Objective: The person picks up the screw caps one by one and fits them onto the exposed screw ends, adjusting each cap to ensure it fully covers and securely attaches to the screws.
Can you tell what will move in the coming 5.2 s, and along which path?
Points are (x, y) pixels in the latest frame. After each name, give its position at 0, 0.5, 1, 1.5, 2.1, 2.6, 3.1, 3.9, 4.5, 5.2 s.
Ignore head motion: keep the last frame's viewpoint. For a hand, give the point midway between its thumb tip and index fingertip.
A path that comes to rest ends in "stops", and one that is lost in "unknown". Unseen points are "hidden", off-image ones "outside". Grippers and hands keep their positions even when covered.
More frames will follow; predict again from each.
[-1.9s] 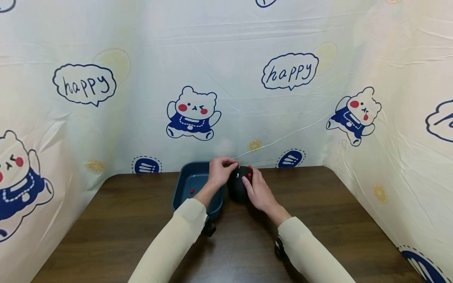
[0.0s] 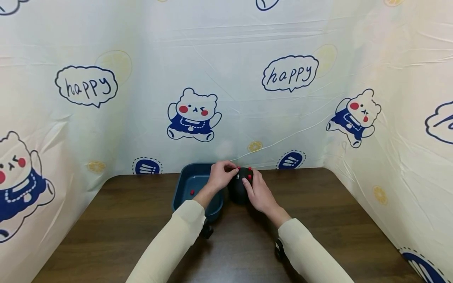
left hand: (232, 169) (221, 169) (209, 173) (197, 176) (191, 188) (190, 189) (190, 187) (189, 187) (191, 193) (193, 192)

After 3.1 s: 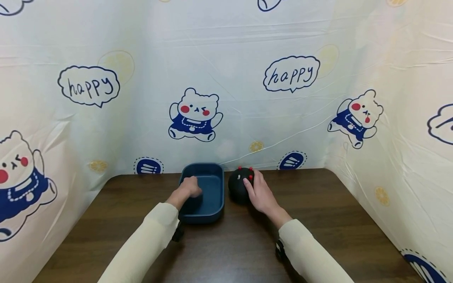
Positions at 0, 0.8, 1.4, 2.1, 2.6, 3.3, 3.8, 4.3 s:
left hand: (191, 187) (191, 187) (192, 192) (194, 192) (197, 192) (201, 192) (204, 191) (205, 192)

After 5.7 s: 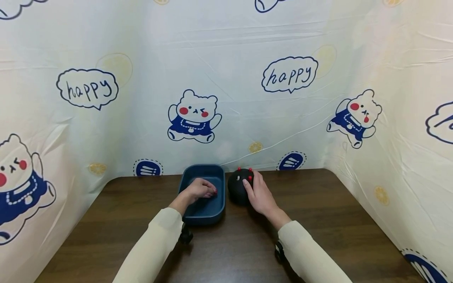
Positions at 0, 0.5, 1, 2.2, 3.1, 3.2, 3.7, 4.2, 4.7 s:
red screw cap: (214, 193) (216, 187) (219, 180) (223, 171) (231, 174) (232, 173) (235, 174) stops
left hand: (208, 190) (210, 185) (212, 181) (216, 172) (224, 172) (226, 172) (229, 173) (231, 173) (233, 174)

